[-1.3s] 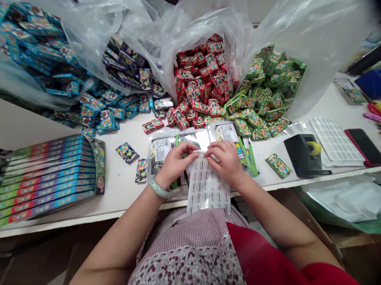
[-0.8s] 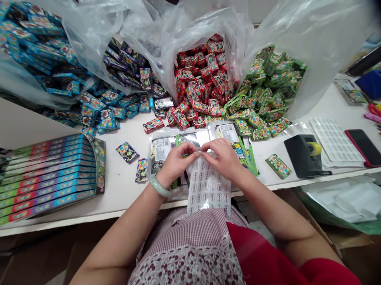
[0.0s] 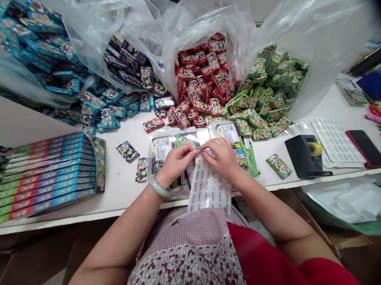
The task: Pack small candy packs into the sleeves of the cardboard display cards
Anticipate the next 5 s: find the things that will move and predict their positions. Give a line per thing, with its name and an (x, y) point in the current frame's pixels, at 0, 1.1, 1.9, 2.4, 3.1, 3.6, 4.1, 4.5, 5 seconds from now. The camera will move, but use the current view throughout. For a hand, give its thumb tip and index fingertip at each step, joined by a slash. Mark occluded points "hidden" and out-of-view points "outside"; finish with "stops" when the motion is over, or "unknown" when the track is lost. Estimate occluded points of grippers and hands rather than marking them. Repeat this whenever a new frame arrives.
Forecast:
sheet of round stickers: (210, 184) (209, 183) (254, 163) (280, 157) (270, 160) stops
green candy pack: (279, 165) (279, 165) (284, 160) (287, 161) (278, 167) (272, 171) stops
black and green cardboard candy sleeve: hidden hidden hidden hidden (169, 163) (163, 168) (155, 171) (120, 164) (137, 151)
left hand: (198, 152)/(198, 156) (196, 149)/(195, 150) (246, 141)/(242, 136) (278, 141)/(272, 138) (165, 134)/(156, 128) (157, 167)/(148, 161) (144, 161)/(144, 161) (111, 160)/(122, 149) (138, 152)/(144, 135)
right hand: (202, 151)/(200, 151) (201, 156)/(195, 147) (281, 165)/(282, 156) (287, 170)/(289, 159) (265, 158)/(260, 157) (160, 157)/(155, 140) (158, 150)/(156, 140) (138, 148)/(136, 147) (141, 142)/(142, 143)

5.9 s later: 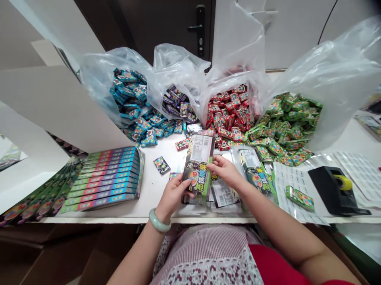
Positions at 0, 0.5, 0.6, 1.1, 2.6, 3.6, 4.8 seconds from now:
black and green cardboard candy sleeve: (198, 168) (209, 187) (213, 187) (216, 201) (210, 213) (214, 212) (219, 201)
left hand: (194, 181)/(195, 177) (199, 165)/(197, 159) (201, 168)/(201, 161) (205, 184)/(202, 168) (205, 182)/(201, 183) (204, 190)/(208, 190) (205, 175)/(206, 173)
right hand: (206, 166)/(206, 164) (213, 190)/(214, 185) (216, 192)/(219, 189) (226, 182)/(230, 164) (215, 181)/(220, 182) (226, 192)/(223, 190) (255, 168)/(250, 159)

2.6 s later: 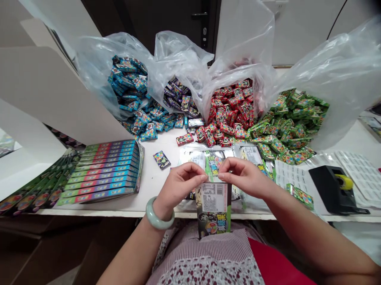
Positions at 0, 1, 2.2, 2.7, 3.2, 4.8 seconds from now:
black and green cardboard candy sleeve: (214, 209) (217, 208) (219, 197) (221, 198) (225, 199) (197, 171)
left hand: (208, 177)/(204, 178) (207, 185)/(211, 185) (207, 170)/(208, 168) (209, 171)/(208, 166) (215, 172)/(214, 169) (182, 151)/(180, 146)
right hand: (218, 177)/(223, 178) (229, 188)/(227, 186) (258, 164)/(253, 155) (279, 161)/(277, 158) (290, 171)/(291, 172) (261, 129)/(260, 127)

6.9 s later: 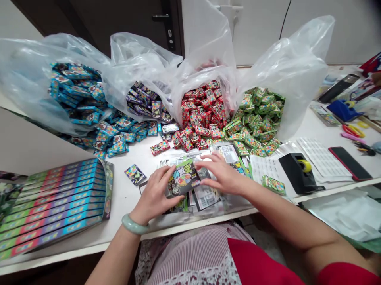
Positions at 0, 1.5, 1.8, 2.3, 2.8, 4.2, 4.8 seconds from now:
black and green cardboard candy sleeve: (180, 178) (180, 176) (179, 178) (153, 197) (125, 225) (140, 195) (130, 194)
blue candy pack: hidden hidden hidden hidden hidden (155, 131) (162, 139)
left hand: (180, 194)/(176, 166) (180, 192)/(174, 166) (180, 194)/(172, 168) (161, 215)/(149, 183) (135, 243)/(117, 210) (149, 205)/(127, 183) (140, 205)/(117, 184)
right hand: (201, 185)/(194, 166) (207, 165)/(201, 149) (197, 171)/(190, 157) (174, 162)/(171, 164) (135, 183)/(128, 170) (153, 137)/(155, 133) (165, 137)/(164, 134)

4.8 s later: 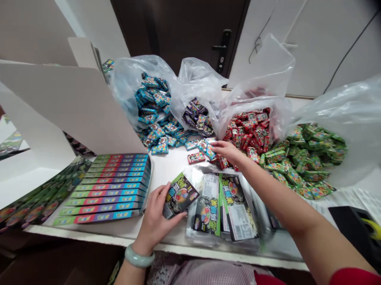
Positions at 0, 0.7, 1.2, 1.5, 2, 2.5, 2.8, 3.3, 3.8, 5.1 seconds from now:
black and green cardboard candy sleeve: (177, 196) (196, 195) (210, 202) (220, 205) (230, 211) (243, 242) (242, 248) stops
blue candy pack: (207, 149) (240, 191) (251, 189) (244, 203) hidden hidden hidden hidden hidden hidden
left hand: (182, 209)/(170, 183) (199, 211)/(190, 181) (210, 219)/(209, 187) (216, 226)/(218, 191) (228, 213)/(219, 192) (233, 233)/(222, 201) (232, 237)/(226, 208) (228, 221)/(230, 213) (234, 216)/(233, 211) (234, 221)/(233, 218)
right hand: (211, 148)/(209, 145) (251, 191)/(239, 187) (251, 205)/(246, 184) (250, 219)/(236, 198) (246, 201)/(240, 187) (249, 223)/(239, 208) (246, 225)/(238, 211) (254, 212)/(253, 212) (248, 216)/(249, 213) (253, 223)/(249, 224)

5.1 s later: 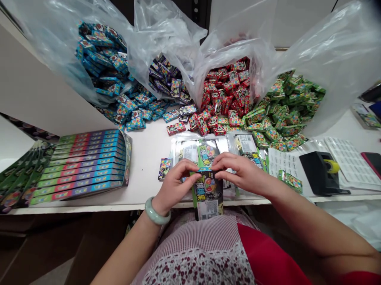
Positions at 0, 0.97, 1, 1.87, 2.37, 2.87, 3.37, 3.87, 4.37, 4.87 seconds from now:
black and green cardboard candy sleeve: (208, 195) (214, 185) (215, 184) (217, 189) (219, 192) (211, 190) (209, 192) (108, 153) (22, 150) (13, 159)
right hand: (217, 175)/(213, 176) (267, 149)/(264, 143) (275, 147)/(271, 143) (289, 153)/(287, 154) (221, 163)/(223, 164) (210, 161)/(212, 163) (211, 162)/(212, 163) (125, 157)/(125, 147) (65, 152)/(49, 142) (63, 157)/(28, 145)

